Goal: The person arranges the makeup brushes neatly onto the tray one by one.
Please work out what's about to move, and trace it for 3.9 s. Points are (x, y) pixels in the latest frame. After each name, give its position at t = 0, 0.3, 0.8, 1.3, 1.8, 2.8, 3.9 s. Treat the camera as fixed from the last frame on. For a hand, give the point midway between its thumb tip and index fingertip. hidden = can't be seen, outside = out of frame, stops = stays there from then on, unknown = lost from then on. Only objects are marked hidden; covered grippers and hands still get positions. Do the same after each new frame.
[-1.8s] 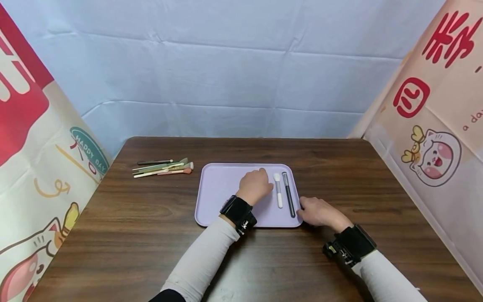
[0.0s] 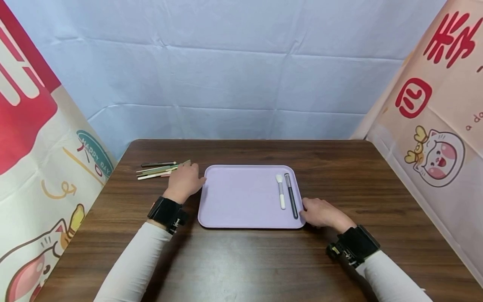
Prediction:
pink makeup brush: (166, 175) (166, 175) (166, 175) (166, 175) (183, 173) (182, 179) (194, 178)
left hand: (205, 175) (199, 178) (192, 176) (188, 177) (186, 176) (183, 183) (194, 180)

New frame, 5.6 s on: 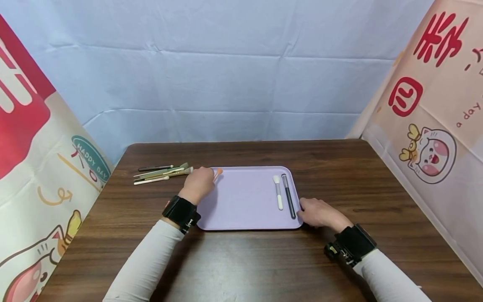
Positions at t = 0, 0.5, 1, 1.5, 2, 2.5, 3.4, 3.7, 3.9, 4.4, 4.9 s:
pink makeup brush: (214, 179) (226, 177) (237, 177) (241, 175) (249, 175) hidden hidden hidden hidden hidden hidden
left hand: (221, 179) (232, 179) (241, 181) (246, 178) (252, 181) (258, 186) (269, 188) (270, 189) stops

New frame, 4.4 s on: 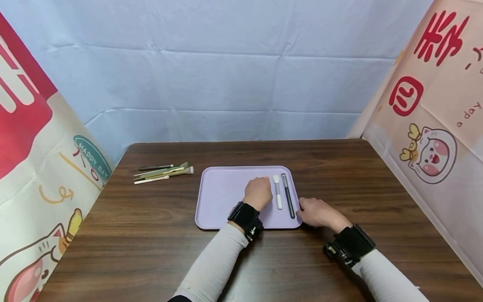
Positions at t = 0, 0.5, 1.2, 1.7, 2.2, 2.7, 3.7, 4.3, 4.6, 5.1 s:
left hand: (273, 187) (273, 188) (269, 187) (257, 181) (237, 175) (219, 173) (180, 173) (167, 176) (163, 177) (161, 179)

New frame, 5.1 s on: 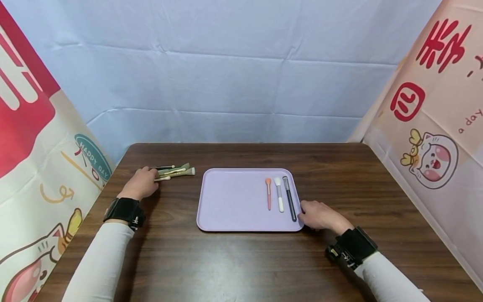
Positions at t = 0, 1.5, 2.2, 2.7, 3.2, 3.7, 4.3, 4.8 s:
slim white makeup brush: (156, 180) (163, 181) (171, 176) (181, 176) (189, 176) (199, 177) (212, 175) (224, 177)
left hand: (163, 179) (164, 183) (172, 183) (182, 180) (192, 182) (201, 182) (211, 180) (223, 180)

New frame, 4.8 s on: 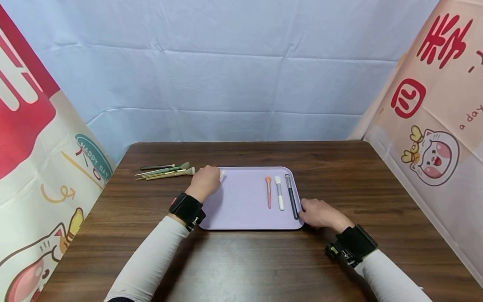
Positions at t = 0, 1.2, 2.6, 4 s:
slim white makeup brush: (221, 176) (242, 193) (257, 198) (260, 201)
left hand: (223, 179) (248, 184) (262, 187) (266, 191)

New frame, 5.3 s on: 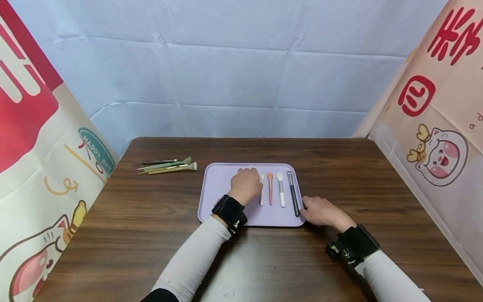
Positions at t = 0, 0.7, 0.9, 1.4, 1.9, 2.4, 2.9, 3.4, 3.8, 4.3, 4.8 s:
left hand: (262, 181) (251, 180) (246, 178) (231, 174) (213, 172) (197, 171) (185, 171) (179, 170) (177, 170) (177, 173) (178, 175)

